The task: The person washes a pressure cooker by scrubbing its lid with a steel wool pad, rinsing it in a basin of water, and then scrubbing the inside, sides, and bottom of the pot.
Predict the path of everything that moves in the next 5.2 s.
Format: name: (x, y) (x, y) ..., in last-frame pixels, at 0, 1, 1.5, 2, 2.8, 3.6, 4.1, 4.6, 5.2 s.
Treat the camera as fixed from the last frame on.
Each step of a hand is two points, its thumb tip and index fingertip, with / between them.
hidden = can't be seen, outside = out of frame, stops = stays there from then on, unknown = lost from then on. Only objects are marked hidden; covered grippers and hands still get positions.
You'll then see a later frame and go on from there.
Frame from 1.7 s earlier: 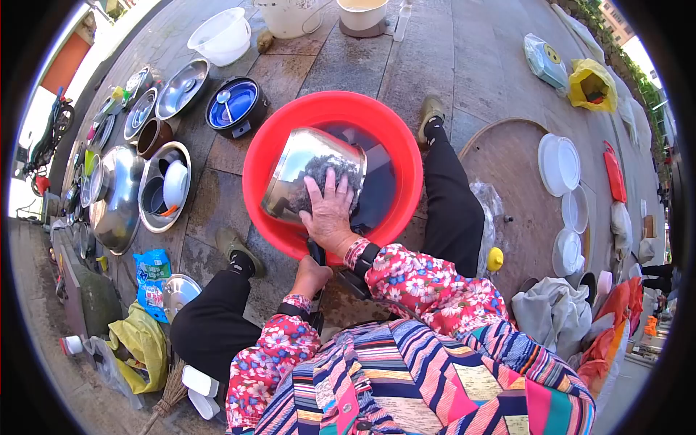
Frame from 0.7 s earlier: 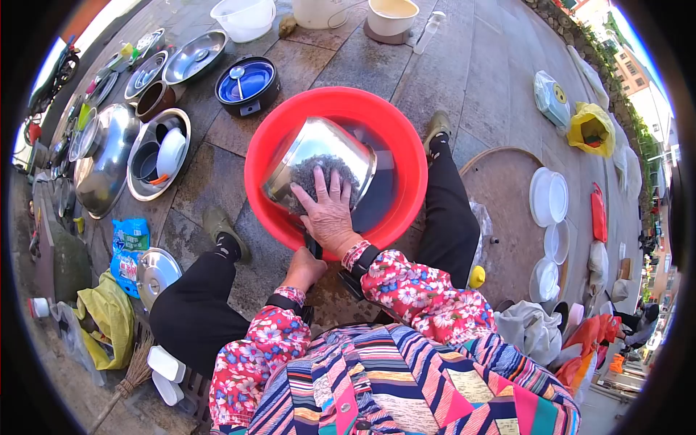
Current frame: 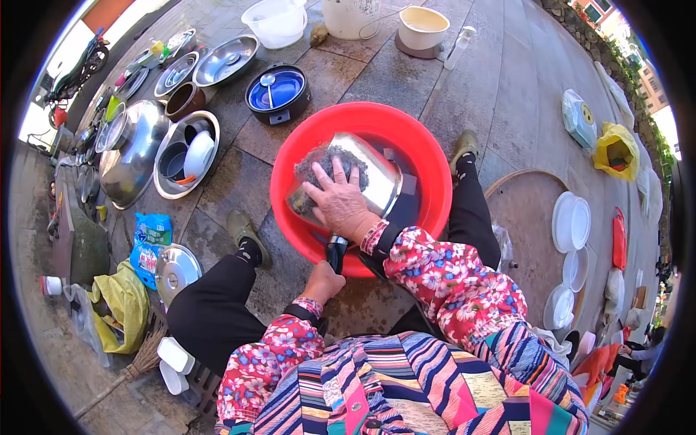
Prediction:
stainless steel pressure cooker pot: (348, 183) (343, 190) (352, 183) (345, 189) (348, 186) (343, 188) (345, 188) (346, 194) (365, 189)
steel wool pad: (332, 170) (369, 144) (370, 201) (384, 150) (412, 169) (378, 148) (403, 161) (392, 198) (388, 198)
left hand: (338, 279)/(330, 274) (338, 279)/(330, 275) (338, 279)/(332, 276) (335, 278)/(330, 275) (337, 279)/(331, 275) (303, 267)/(295, 252) (278, 240)/(274, 227) (262, 219)/(259, 218) (339, 140)/(323, 138)
right hand: (316, 209)/(308, 185) (364, 142)/(359, 140) (342, 224)/(371, 188) (394, 149)/(381, 138) (418, 176)/(416, 156) (384, 154)/(374, 137) (408, 164)/(399, 149) (388, 227)/(378, 201) (379, 225)/(375, 200)

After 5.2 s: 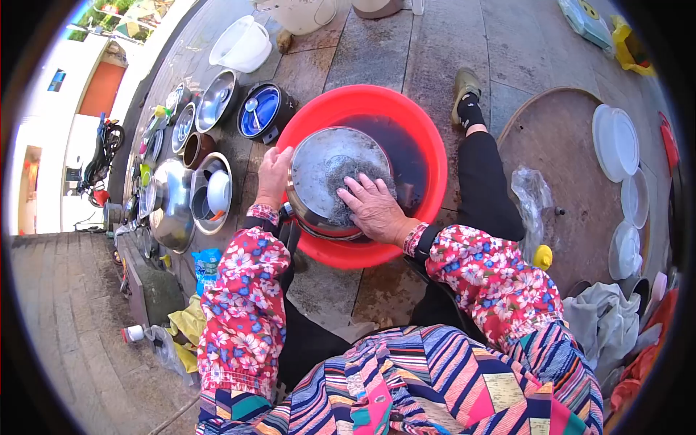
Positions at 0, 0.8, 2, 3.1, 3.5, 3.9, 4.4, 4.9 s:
steel wool pad: (357, 185) (383, 172) (379, 162) (373, 151) (353, 139) (335, 129) (327, 130) (368, 172)
left hand: (289, 150)/(283, 150) (326, 161)/(289, 148) (324, 162)/(288, 149) (324, 166)/(289, 151) (326, 166)/(288, 150) (313, 163)/(289, 150) (283, 157)/(291, 147) (304, 164)/(290, 154)
right hand: (356, 214)/(343, 192) (378, 185)/(381, 168) (377, 167)/(381, 161) (370, 155)/(374, 150) (387, 150)/(389, 145) (340, 125)/(340, 121) (305, 155)/(312, 135) (353, 195)/(359, 181)

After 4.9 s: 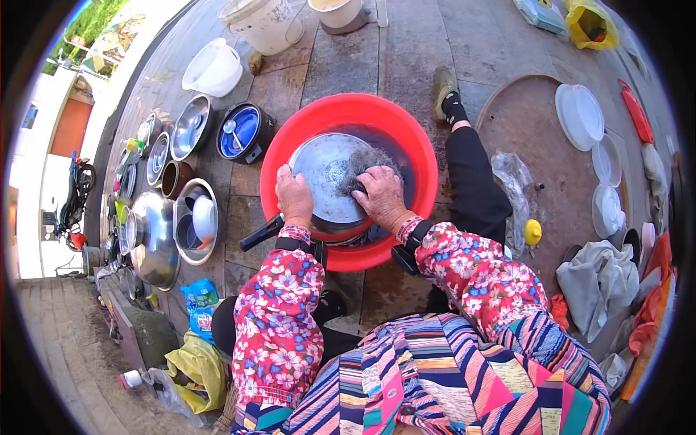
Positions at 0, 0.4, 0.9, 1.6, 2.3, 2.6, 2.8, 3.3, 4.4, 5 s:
steel wool pad: (368, 171) (370, 150) (371, 146) (346, 140) (377, 162) (386, 168) (362, 135) (369, 150) (384, 184) (381, 185)
left hand: (300, 173)/(284, 165) (327, 188)/(294, 175) (324, 176)/(290, 160) (324, 177)/(292, 163) (318, 167)/(288, 155) (317, 167)/(287, 155) (317, 169)/(288, 156) (315, 163)/(286, 153) stops
right hand: (356, 195)/(360, 181) (362, 165)/(368, 148) (364, 148)/(371, 144) (343, 139)/(349, 138) (373, 166)/(374, 162) (382, 167)/(385, 164) (363, 140)/(365, 138) (367, 157)/(368, 152) (378, 184)/(378, 180) (375, 190)/(377, 185)

